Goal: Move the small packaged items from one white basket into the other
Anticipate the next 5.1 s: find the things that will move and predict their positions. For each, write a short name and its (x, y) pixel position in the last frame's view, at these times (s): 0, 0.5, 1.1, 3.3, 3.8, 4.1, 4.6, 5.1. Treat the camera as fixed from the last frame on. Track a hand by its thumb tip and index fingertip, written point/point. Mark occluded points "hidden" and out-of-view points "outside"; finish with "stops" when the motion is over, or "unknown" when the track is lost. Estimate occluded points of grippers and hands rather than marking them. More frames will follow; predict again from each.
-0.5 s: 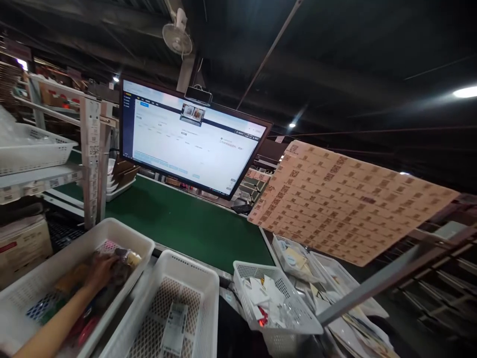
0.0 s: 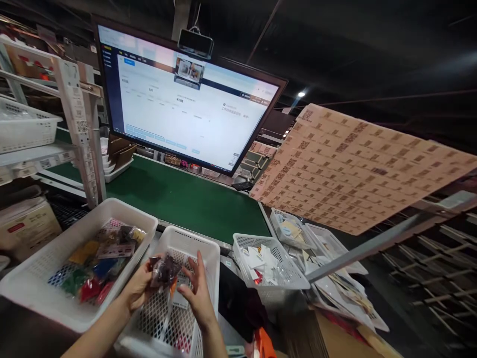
bunch of dark brown packets: (165, 271) (168, 278) (200, 280) (172, 301) (172, 283) (183, 285) (177, 284) (177, 284)
pink and white printed card: (116, 251) (116, 251) (116, 251) (116, 251) (116, 251) (102, 237) (86, 222) (68, 225)
left hand: (164, 269)/(160, 255) (163, 276)/(158, 264) (159, 273)/(154, 268) (168, 287)/(171, 281) (159, 271)/(165, 263) unknown
right hand: (186, 284)/(198, 256) (172, 286)/(175, 275) (191, 277)/(196, 276) (180, 277)/(181, 280) (170, 288)/(172, 274) (184, 293)/(194, 270) (131, 240)/(126, 237) (130, 225)/(133, 222)

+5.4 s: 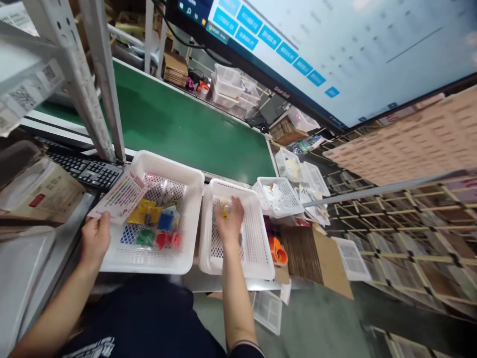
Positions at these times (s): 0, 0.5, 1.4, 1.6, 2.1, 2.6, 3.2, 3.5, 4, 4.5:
pink and white printed card: (119, 196) (113, 196) (116, 205) (118, 207) (121, 211) stops
pale green packet: (172, 212) (177, 215) (239, 253) stops
blue packet: (165, 221) (165, 221) (168, 216) (209, 216) (217, 220) stops
red packet: (162, 240) (162, 240) (162, 240) (162, 240) (161, 235) (164, 237) (227, 235) (225, 242) stops
green packet: (146, 237) (146, 237) (146, 237) (146, 237) (146, 237) (146, 237) (146, 237) (146, 237) (156, 236) (150, 238)
right hand: (214, 206)/(223, 196) (177, 210)/(179, 206) (175, 220)/(175, 215) (210, 227)/(213, 218) (159, 240)/(156, 226) (169, 242)/(165, 232) (216, 239)/(228, 223) (152, 242)/(167, 224) (160, 249)/(162, 239) (156, 248)/(157, 239)

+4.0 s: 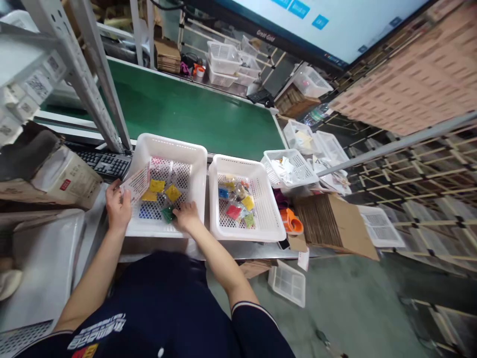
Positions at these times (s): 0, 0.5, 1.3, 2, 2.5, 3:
pink and white printed card: (136, 184) (135, 185) (126, 181) (121, 184) (127, 182) hidden
green packet: (168, 213) (164, 216) (230, 186) stops
bunch of yellow packets: (165, 189) (165, 189) (165, 189) (191, 186) (249, 198) hidden
single yellow packet: (150, 196) (150, 196) (150, 196) (150, 196) (152, 195) (269, 187)
left hand: (127, 191)/(127, 188) (128, 191)/(129, 188) (118, 191)/(123, 189) (113, 194)/(119, 193) (120, 195)/(127, 193) unknown
right hand: (173, 222)/(174, 214) (170, 222)/(170, 216) (203, 199)/(197, 184) (198, 187)/(192, 181) (150, 203)/(146, 197) (267, 194)/(265, 180)

